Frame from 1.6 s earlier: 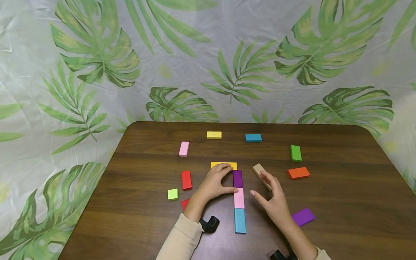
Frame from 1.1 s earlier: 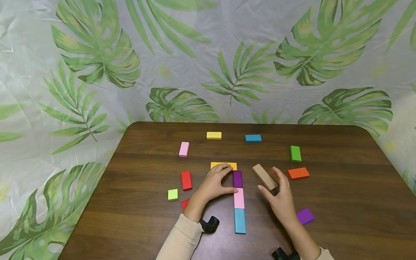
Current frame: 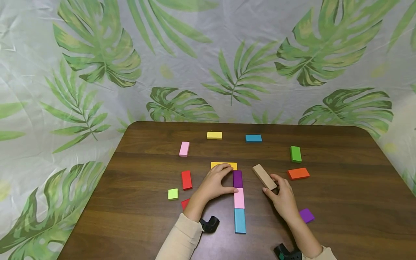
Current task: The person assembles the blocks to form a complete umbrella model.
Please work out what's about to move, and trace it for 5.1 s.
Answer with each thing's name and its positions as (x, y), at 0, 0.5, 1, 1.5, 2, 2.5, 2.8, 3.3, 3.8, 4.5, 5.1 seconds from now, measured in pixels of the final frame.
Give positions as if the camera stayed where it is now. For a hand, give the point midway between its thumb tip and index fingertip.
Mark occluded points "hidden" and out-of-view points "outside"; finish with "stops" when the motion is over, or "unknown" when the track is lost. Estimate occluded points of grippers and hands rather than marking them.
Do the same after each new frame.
long tan wooden block: (265, 177) (264, 177) (265, 174) (262, 170) (259, 165) (255, 162) (254, 164) (252, 166) stops
right hand: (270, 181) (270, 180) (271, 177) (271, 174) (267, 167) (263, 163) (261, 164) (259, 166) stops

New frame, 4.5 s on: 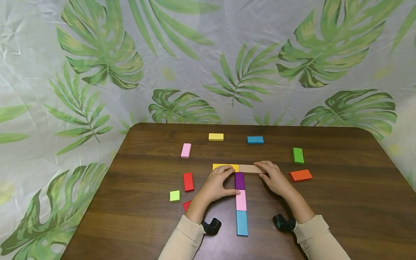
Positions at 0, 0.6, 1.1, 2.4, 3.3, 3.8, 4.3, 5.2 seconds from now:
right hand: (259, 168) (259, 168) (259, 168) (265, 159) (295, 163) (303, 167) (306, 170) (303, 173)

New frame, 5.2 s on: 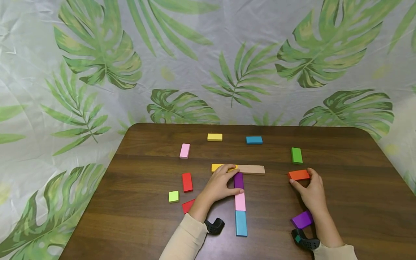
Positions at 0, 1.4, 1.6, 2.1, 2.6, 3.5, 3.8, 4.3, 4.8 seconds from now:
orange block: (299, 175) (296, 170) (293, 167) (285, 161) (276, 157) (274, 164) (274, 165) (272, 166) (270, 167)
right hand: (302, 173) (299, 169) (296, 167) (287, 161) (279, 158) (276, 163) (277, 165) (276, 165) (273, 165)

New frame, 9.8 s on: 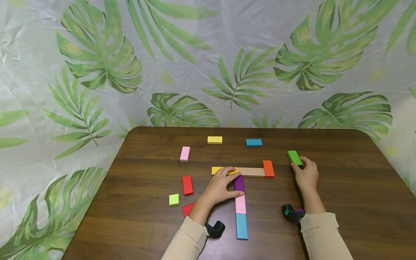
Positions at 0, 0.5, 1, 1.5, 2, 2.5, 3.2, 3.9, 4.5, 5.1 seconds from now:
green rectangular block: (295, 158) (294, 156) (289, 151) (281, 148) (271, 146) (266, 147) (262, 149) (260, 152) stops
right hand: (299, 160) (298, 157) (293, 153) (284, 150) (275, 148) (269, 148) (266, 150) stops

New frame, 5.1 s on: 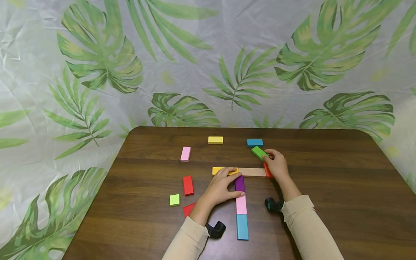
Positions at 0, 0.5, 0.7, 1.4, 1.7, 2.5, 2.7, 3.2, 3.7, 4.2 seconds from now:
right hand: (266, 153) (266, 153) (266, 153) (268, 151) (271, 146) (269, 143) (268, 142) (263, 142) stops

